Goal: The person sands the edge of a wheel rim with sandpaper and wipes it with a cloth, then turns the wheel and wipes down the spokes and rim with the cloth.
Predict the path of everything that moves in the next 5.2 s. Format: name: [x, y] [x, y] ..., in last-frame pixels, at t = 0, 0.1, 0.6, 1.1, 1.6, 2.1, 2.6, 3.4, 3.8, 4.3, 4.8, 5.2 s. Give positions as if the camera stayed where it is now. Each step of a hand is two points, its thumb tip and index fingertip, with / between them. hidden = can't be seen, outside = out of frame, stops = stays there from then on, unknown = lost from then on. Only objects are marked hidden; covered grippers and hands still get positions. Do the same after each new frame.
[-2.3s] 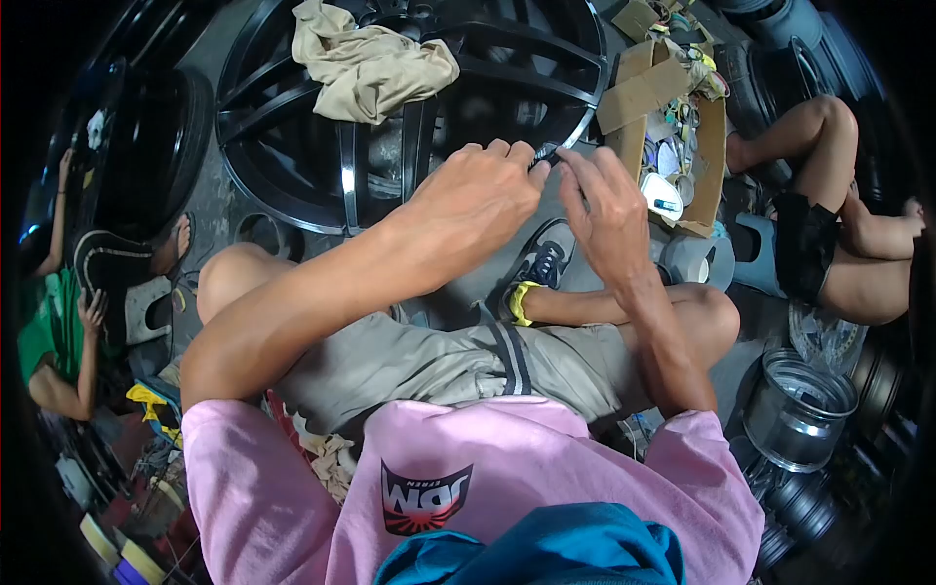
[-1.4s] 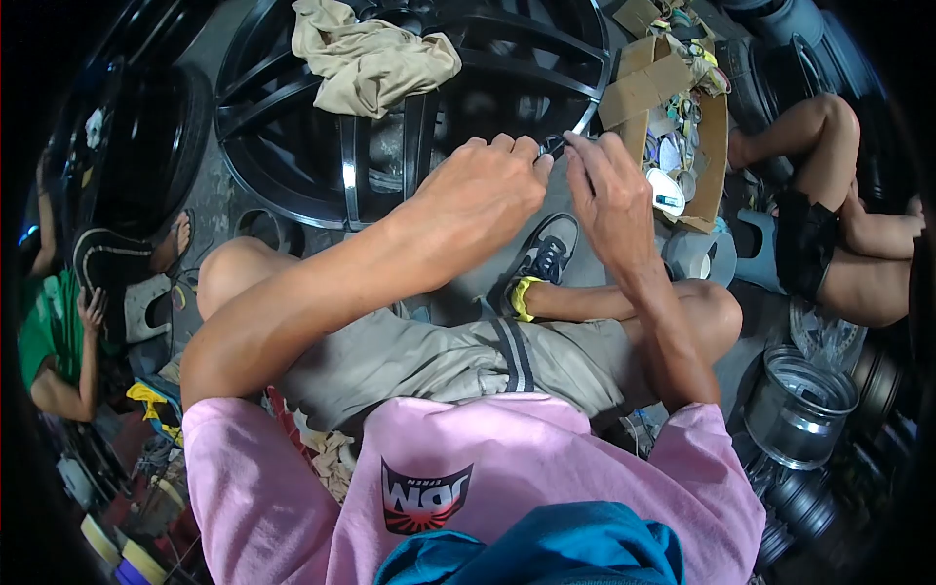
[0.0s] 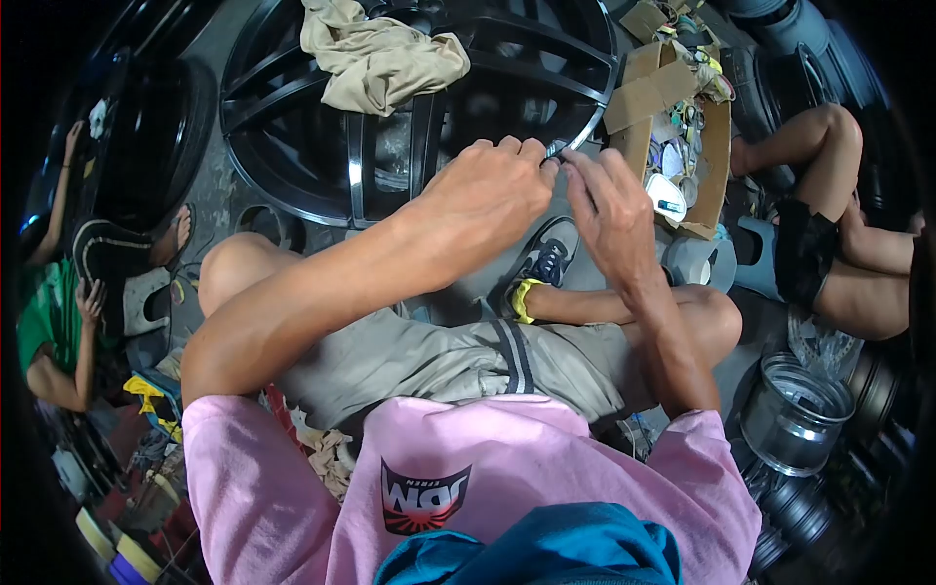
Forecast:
black alloy wheel rim: [418, 86] [421, 87] [422, 85] [423, 85] [424, 85] [425, 86] [425, 83] [426, 81] [418, 81] [390, 84] stops
dark sandpaper piece: [562, 156] [574, 149] [573, 149] [573, 150] [574, 153] [613, 170] [627, 167] [613, 153] [604, 158] [602, 157] [599, 156] [597, 166]
left hand: [497, 201]/[546, 159] [497, 203]/[543, 160] [492, 206]/[545, 161] [497, 207]/[548, 159] [507, 201]/[549, 160] [548, 155]/[521, 144] [590, 147]/[513, 141] [491, 222]/[495, 156] [493, 217]/[496, 160] [467, 222]/[466, 167] [457, 234]/[455, 186] [462, 231]/[459, 182]
right hand: [571, 176]/[572, 154] [581, 166]/[582, 145] [575, 176]/[576, 153] [580, 166]/[581, 142] [578, 171]/[578, 150] [617, 164]/[618, 153] [636, 154]/[625, 150] [587, 137]/[597, 141] [578, 145]/[595, 152] [581, 139]/[596, 153] [580, 134]/[594, 149] [580, 141]/[593, 158]

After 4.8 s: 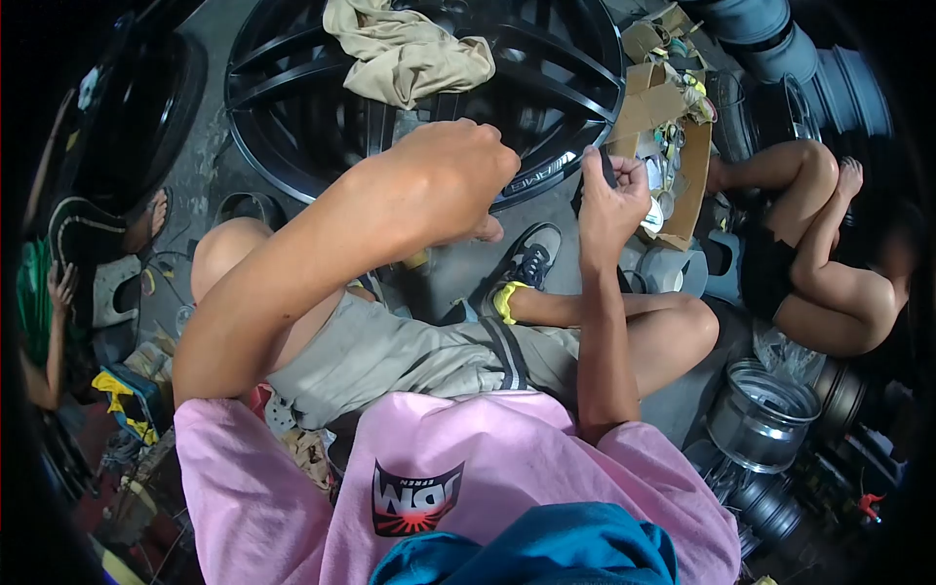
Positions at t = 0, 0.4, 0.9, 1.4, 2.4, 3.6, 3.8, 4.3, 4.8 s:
dark sandpaper piece: [604, 170] [601, 179] [611, 164] [612, 168] [624, 167] [596, 173] [585, 180] [600, 173] [596, 174]
left hand: [478, 233]/[477, 185] [482, 230]/[481, 182] [481, 233]/[487, 184] [483, 235]/[488, 183] [565, 199]/[513, 161] [496, 221]/[503, 163] stops
right hand: [590, 148]/[600, 163] [588, 155]/[598, 171] [597, 144]/[609, 162] [596, 150]/[603, 166] [630, 146]/[627, 156] [603, 185]/[598, 154] [591, 190]/[589, 159] [592, 177]/[596, 157] [591, 179]/[594, 158]

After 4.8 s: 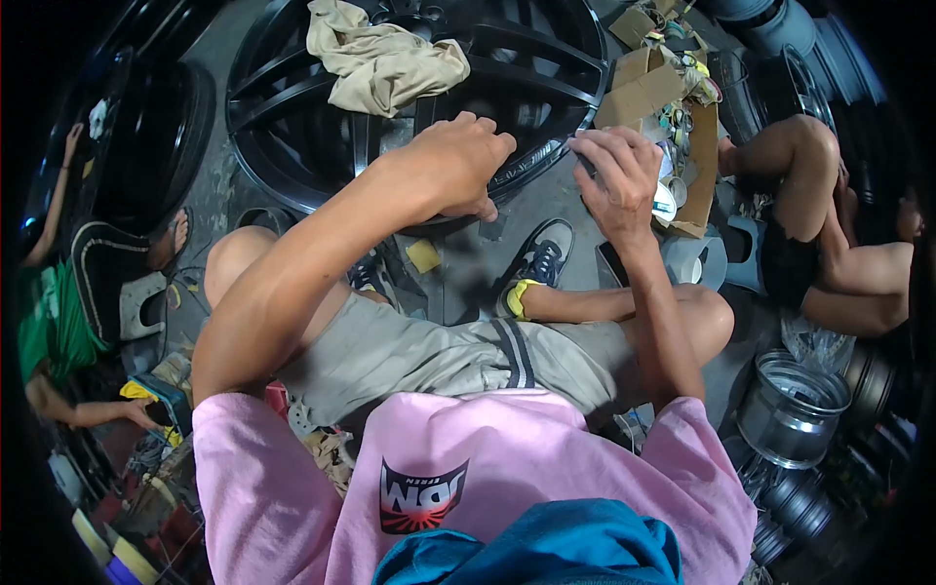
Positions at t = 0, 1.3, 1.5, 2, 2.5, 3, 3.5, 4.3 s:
beige cloth: [383, 61] [383, 61] [383, 61] [383, 61] [383, 61] [404, 54] [393, 52] [521, 66]
dark sandpaper piece: [584, 159] [571, 166] [565, 169] [575, 160] [579, 154] [580, 143] [564, 158] [521, 221]
left hand: [483, 212]/[493, 155] [483, 211]/[494, 156] [480, 212]/[494, 157] [479, 212]/[495, 156] [484, 203]/[490, 158] [417, 89]/[426, 28] [414, 77]/[420, 40] [556, 124]/[614, 105]
right hand: [580, 166]/[577, 143] [577, 175]/[567, 151] [571, 182]/[559, 159] [579, 173]/[569, 148] [581, 174]/[568, 146] [580, 179]/[570, 145] [574, 186]/[566, 155] [517, 264]/[510, 238]

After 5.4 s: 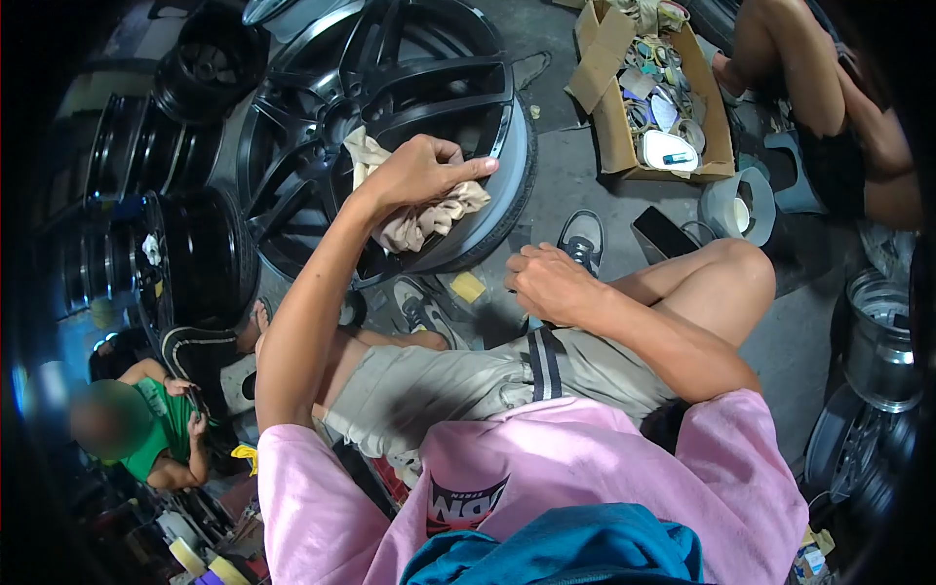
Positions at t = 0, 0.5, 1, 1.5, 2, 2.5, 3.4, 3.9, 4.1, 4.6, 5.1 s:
black alloy wheel rim: [380, 135] [374, 147] [372, 164] [364, 169] [363, 163] [360, 151] [362, 152] [359, 153] [358, 154] [349, 157] [347, 160]
beige cloth: [420, 205] [427, 193] [404, 192] [377, 177] [377, 179] [371, 190] [383, 177] [368, 193] [373, 196] [361, 200] [356, 237]
dark sandpaper piece: hidden hidden hidden hidden hidden hidden hidden [547, 148] [541, 147] [481, 183] [502, 152]
left hand: [495, 169]/[444, 189] [506, 138]/[472, 161] [486, 196]/[467, 178] [488, 174]/[483, 120] [492, 193]/[490, 145] [473, 241]/[472, 184] [501, 205]/[497, 126] [464, 254]/[472, 191] [472, 259]/[470, 194] [457, 267]/[439, 226] [402, 289]/[392, 258]
right hand: [522, 297]/[521, 289] [514, 296]/[513, 289] [502, 295]/[504, 290] [497, 292]/[497, 286] [503, 289]/[502, 279] [513, 281]/[510, 270] [520, 275]/[519, 265] [554, 160]/[537, 137] [542, 156]/[522, 131] [507, 201]/[465, 176] [525, 173]/[485, 148]

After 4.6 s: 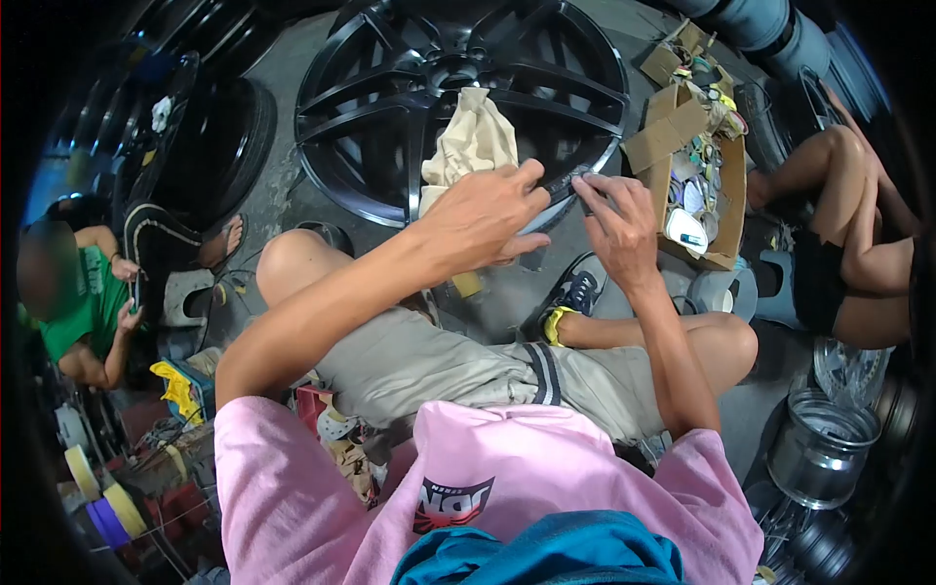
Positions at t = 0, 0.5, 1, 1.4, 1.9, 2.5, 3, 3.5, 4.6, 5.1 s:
beige cloth: [472, 146] [443, 178] [354, 111] [283, 148] [344, 120] stops
dark sandpaper piece: [584, 187] [606, 172] [591, 177] [584, 177] [605, 162] [613, 165] [614, 166] [598, 175] [606, 165] [577, 191]
left hand: [536, 248]/[536, 204] [463, 248]/[480, 213] [329, 137]/[335, 103] [287, 134]/[276, 122] [409, 107]/[375, 104] [412, 110]/[375, 108] [410, 112]/[375, 106] [406, 107]/[370, 107] [405, 110]/[374, 102] [403, 108]/[373, 100]
right hand: [592, 213]/[580, 175] [613, 197]/[599, 162] [599, 205]/[585, 170] [590, 206]/[577, 169] [610, 190]/[603, 157] [610, 182]/[610, 161] [612, 181]/[611, 162] [601, 192]/[598, 170] [612, 183]/[605, 162] [587, 220]/[575, 188]

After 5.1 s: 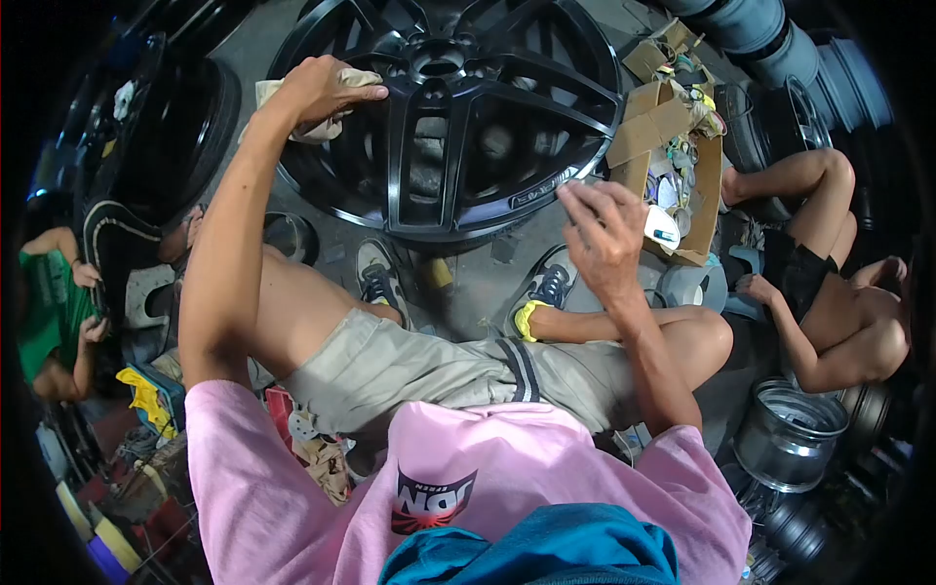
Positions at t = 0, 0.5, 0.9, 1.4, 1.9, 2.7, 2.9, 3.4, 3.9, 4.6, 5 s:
black alloy wheel rim: [446, 102] [434, 108] [432, 108] [432, 106] [428, 107] [422, 107] [423, 107] stops
dark sandpaper piece: [566, 193] [456, 189] [450, 167] [450, 169] [457, 105] [465, 81] [483, 78] [451, 97] [480, 89] [452, 87] [540, 98]
left hand: [382, 95]/[349, 84] [380, 100]/[350, 85] [381, 98]/[356, 81] [377, 94]/[354, 78] [359, 113]/[340, 84] [350, 115]/[338, 84] [350, 112]/[338, 82] [350, 116]/[334, 87] [350, 117]/[336, 87] [348, 114]/[334, 86] [310, 138]/[320, 85]
right hand: [574, 223]/[565, 190] [455, 228]/[450, 193] [451, 197]/[449, 166] [452, 204]/[448, 173] [457, 136]/[451, 116] [464, 91]/[466, 83] [483, 91]/[480, 81] [454, 115]/[447, 101] [486, 108]/[479, 91] [454, 103]/[451, 90] [543, 115]/[537, 98]

